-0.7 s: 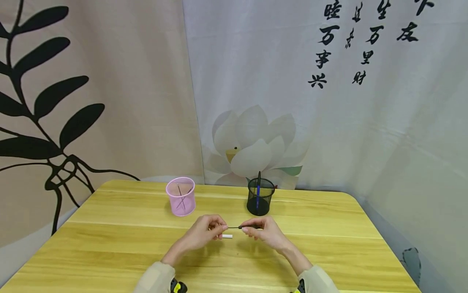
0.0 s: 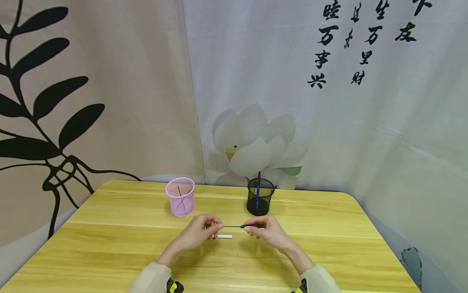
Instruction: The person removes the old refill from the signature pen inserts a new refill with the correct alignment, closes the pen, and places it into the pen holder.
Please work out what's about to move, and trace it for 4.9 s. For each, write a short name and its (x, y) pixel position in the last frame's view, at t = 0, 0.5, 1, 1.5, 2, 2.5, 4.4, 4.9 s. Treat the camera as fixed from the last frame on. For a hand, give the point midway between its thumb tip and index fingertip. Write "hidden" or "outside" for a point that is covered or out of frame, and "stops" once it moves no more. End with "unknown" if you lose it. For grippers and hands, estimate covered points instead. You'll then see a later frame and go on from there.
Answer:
thin black pen refill: (233, 226) (232, 225) (231, 225) (228, 225) (225, 225) stops
left hand: (219, 227) (217, 227) (216, 226) (213, 226) (210, 227) (206, 224) stops

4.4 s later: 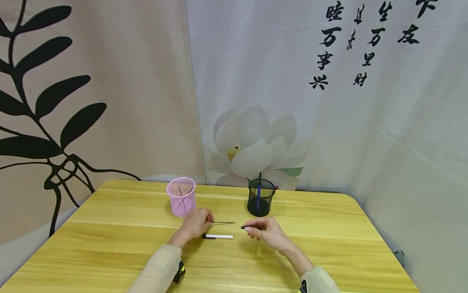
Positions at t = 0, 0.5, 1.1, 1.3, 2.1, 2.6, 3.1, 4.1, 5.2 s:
left hand: (208, 223) (207, 222) (207, 222) (207, 222) (194, 204) (185, 187) (184, 184) (185, 193) (184, 188)

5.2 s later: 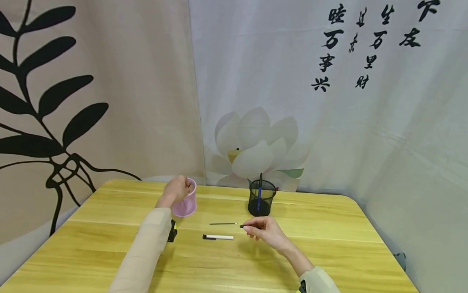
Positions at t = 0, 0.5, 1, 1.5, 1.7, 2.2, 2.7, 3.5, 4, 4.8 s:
thin black pen refill: (180, 203) (187, 185) (186, 177) (190, 175) (193, 177) (207, 196) (215, 215) (223, 227) (223, 227) (231, 227)
left hand: (185, 188) (188, 185) (185, 178) (188, 176) (191, 179) (205, 196) (214, 215) (222, 227) (224, 228) (228, 227)

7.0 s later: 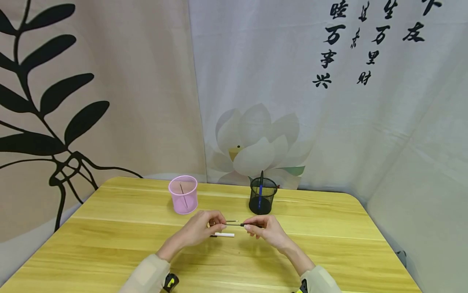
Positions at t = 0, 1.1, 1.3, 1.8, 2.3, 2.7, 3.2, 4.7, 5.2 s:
thin black pen refill: (232, 225) (234, 226) (234, 225) (233, 225) (234, 226) (235, 225) (235, 224) (240, 223) (241, 223)
left hand: (222, 227) (226, 227) (226, 225) (222, 227) (225, 226) (225, 225) (221, 225) (212, 235) (212, 234)

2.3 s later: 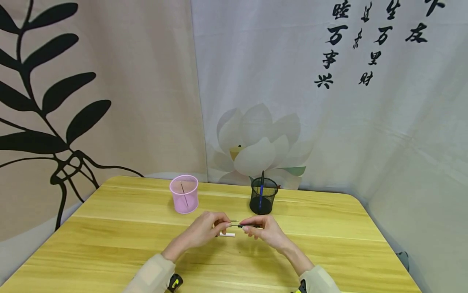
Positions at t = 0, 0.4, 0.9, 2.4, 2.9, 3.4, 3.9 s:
white pen barrel with black clip: (225, 235) (225, 235) (225, 235) (221, 233) (221, 233) (217, 230) (208, 223)
left hand: (226, 226) (226, 225) (222, 225) (213, 234) (212, 233) (209, 232) (201, 227)

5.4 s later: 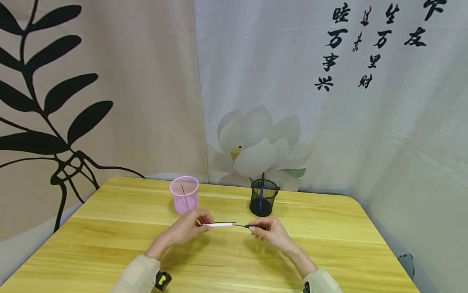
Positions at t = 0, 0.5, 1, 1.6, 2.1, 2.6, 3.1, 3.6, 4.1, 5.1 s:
white pen barrel with black clip: (216, 225) (218, 225) (220, 226) stops
left hand: (208, 228) (210, 228) (212, 228) stops

